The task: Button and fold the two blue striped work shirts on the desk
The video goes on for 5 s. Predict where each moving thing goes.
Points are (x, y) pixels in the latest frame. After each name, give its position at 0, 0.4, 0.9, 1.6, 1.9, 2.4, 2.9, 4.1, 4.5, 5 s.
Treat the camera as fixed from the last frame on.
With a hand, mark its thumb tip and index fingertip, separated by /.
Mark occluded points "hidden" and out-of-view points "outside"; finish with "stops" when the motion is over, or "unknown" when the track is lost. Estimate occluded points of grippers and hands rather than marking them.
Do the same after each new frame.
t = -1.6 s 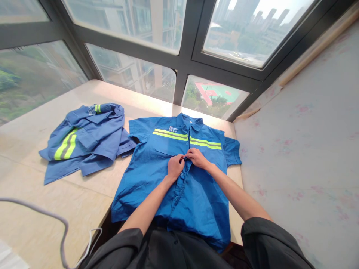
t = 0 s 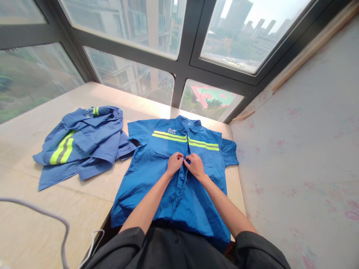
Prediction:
blue work shirt with yellow stripes: (179, 177) (180, 177) (179, 177) (179, 178) (179, 179) (180, 180) (181, 177) (183, 167) stops
left hand: (182, 159)/(183, 157) (183, 158)/(183, 155) (183, 159)/(183, 157) (184, 157)/(183, 156) (183, 158)/(182, 155) (181, 159)/(183, 157) (183, 148)/(185, 146) (188, 137)/(186, 135) (187, 133)/(188, 134) (186, 147)/(187, 147)
right hand: (184, 160)/(185, 160) (185, 160)/(184, 160) (184, 160)/(185, 159) (185, 160)/(186, 154) (185, 161)/(186, 154) (190, 161)/(189, 155) (191, 154)/(188, 151) (194, 130)/(190, 132) (193, 136)/(186, 129) (191, 144)/(185, 146)

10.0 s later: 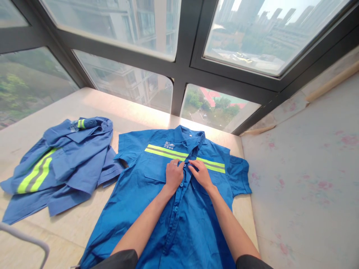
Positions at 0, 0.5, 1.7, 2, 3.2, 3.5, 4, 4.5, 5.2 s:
blue work shirt with yellow stripes: (178, 194) (180, 190) (181, 187) stops
left hand: (181, 166)/(184, 163) (180, 153)/(183, 148) (186, 146)/(189, 145) (188, 145)/(187, 143) (188, 148)/(189, 146) stops
right hand: (190, 166)/(187, 161) (192, 147)/(186, 141) (191, 146)/(188, 146) (191, 146)/(189, 145) (192, 145)/(187, 145) (192, 146)/(187, 146) (193, 146)/(188, 147) (193, 145)/(189, 144) (192, 147)/(188, 147)

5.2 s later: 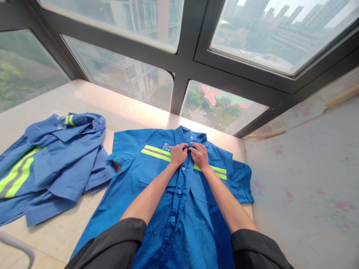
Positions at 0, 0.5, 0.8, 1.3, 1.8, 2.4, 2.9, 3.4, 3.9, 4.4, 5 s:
left hand: (186, 149)/(189, 146) (185, 148)/(188, 146) (185, 148)/(188, 146) (185, 148)/(188, 147) (185, 147)/(187, 147) (187, 157)/(188, 149) (174, 227)/(183, 209) (180, 230)/(181, 204) (171, 209)/(173, 192) (158, 172)/(149, 161) (142, 178)/(133, 167)
right hand: (192, 150)/(187, 150) (189, 150)/(187, 149) (189, 151)/(187, 150) (194, 148)/(192, 149) (190, 151)/(186, 151) (187, 149)/(186, 141) (188, 147)/(188, 138) stops

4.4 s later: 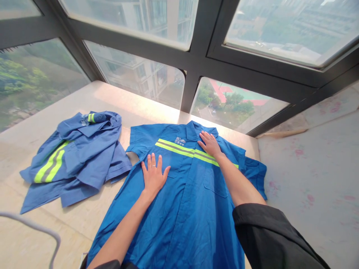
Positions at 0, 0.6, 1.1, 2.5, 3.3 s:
blue work shirt with yellow stripes: (186, 190) (185, 190) (186, 191) (178, 205) (178, 213)
left hand: (169, 167)/(160, 156) (155, 172)/(146, 161) (154, 172)/(147, 160) (155, 171)/(147, 160) (150, 181)/(141, 169)
right hand: (199, 142)/(199, 134) (203, 141)/(200, 134) (201, 141)/(199, 134) (186, 201)/(191, 186) (180, 215)/(187, 197)

